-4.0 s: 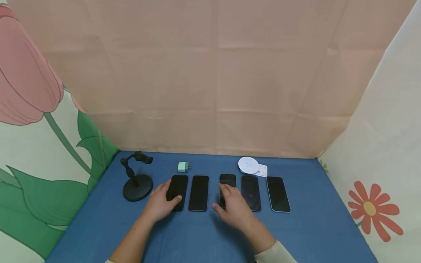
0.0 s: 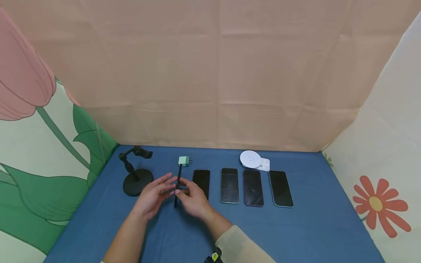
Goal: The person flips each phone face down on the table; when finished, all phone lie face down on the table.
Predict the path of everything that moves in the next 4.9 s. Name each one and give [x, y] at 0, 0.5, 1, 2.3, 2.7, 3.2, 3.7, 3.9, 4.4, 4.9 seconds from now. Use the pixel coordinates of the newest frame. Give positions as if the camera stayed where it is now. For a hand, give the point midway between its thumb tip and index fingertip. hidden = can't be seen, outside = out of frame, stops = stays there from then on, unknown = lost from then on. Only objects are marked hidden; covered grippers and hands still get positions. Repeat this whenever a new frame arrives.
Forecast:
left hand: [168, 178] [170, 181] [171, 182] [163, 182] [163, 181] [167, 181] [178, 181] [181, 182] [185, 183] [187, 183]
right hand: [175, 184] [178, 185] [182, 185] [180, 190] [179, 192] [183, 190] [193, 187] [197, 186] [204, 187] [205, 189]

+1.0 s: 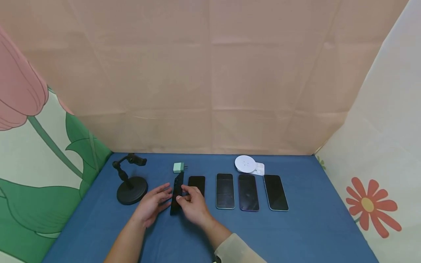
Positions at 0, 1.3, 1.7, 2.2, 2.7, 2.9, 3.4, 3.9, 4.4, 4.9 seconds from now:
left hand: [166, 189] [158, 188] [158, 188] [162, 187] [173, 187] [176, 188] [180, 189] [182, 189] [181, 188] [176, 185]
right hand: [177, 191] [175, 197] [174, 198] [178, 196] [188, 193] [193, 192] [199, 192] stops

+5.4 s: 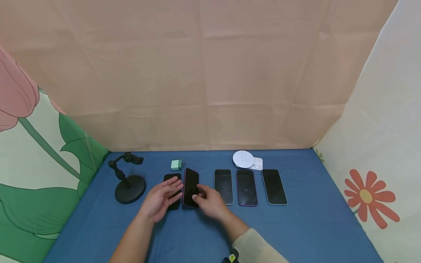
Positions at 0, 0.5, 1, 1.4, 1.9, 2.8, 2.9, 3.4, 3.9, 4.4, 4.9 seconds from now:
left hand: [172, 181] [173, 179] [176, 179] [180, 180] [182, 182] unknown
right hand: [192, 191] [190, 189] [191, 186] [192, 184] [196, 184] [201, 185] [201, 186] [200, 188] [198, 189] stops

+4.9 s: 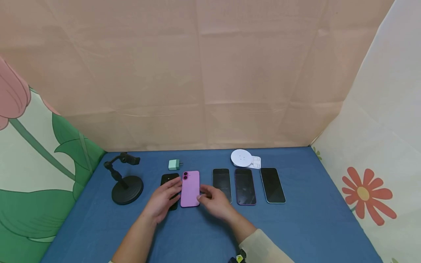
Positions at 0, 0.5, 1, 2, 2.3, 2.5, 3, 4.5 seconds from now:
left hand: [178, 182] [187, 181] [195, 184] [207, 184] [206, 183] [206, 182] stops
right hand: [196, 191] [203, 190] [216, 189] [225, 188] [225, 188] [225, 187] [222, 188] [214, 185]

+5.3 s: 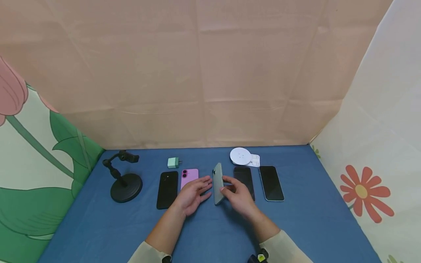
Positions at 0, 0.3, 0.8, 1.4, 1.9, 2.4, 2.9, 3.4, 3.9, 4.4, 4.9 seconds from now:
left hand: [205, 179] [206, 179] [207, 180] [201, 180] [200, 180] [200, 180] [206, 181] [216, 180] [228, 182] [234, 183] [236, 185]
right hand: [219, 182] [221, 183] [224, 185] [219, 186] [217, 187] [217, 188] [222, 186] [234, 182] [242, 182] [246, 183] [248, 183]

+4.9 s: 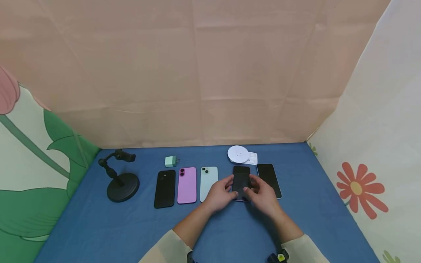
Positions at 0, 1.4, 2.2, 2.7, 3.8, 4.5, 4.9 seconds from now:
pink phone: [241, 183] [243, 180] [238, 179] [235, 179] [231, 182] stops
left hand: [233, 184] [240, 187] [237, 178] [233, 178] [223, 182] stops
right hand: [245, 182] [244, 177] [238, 177] [235, 179] stops

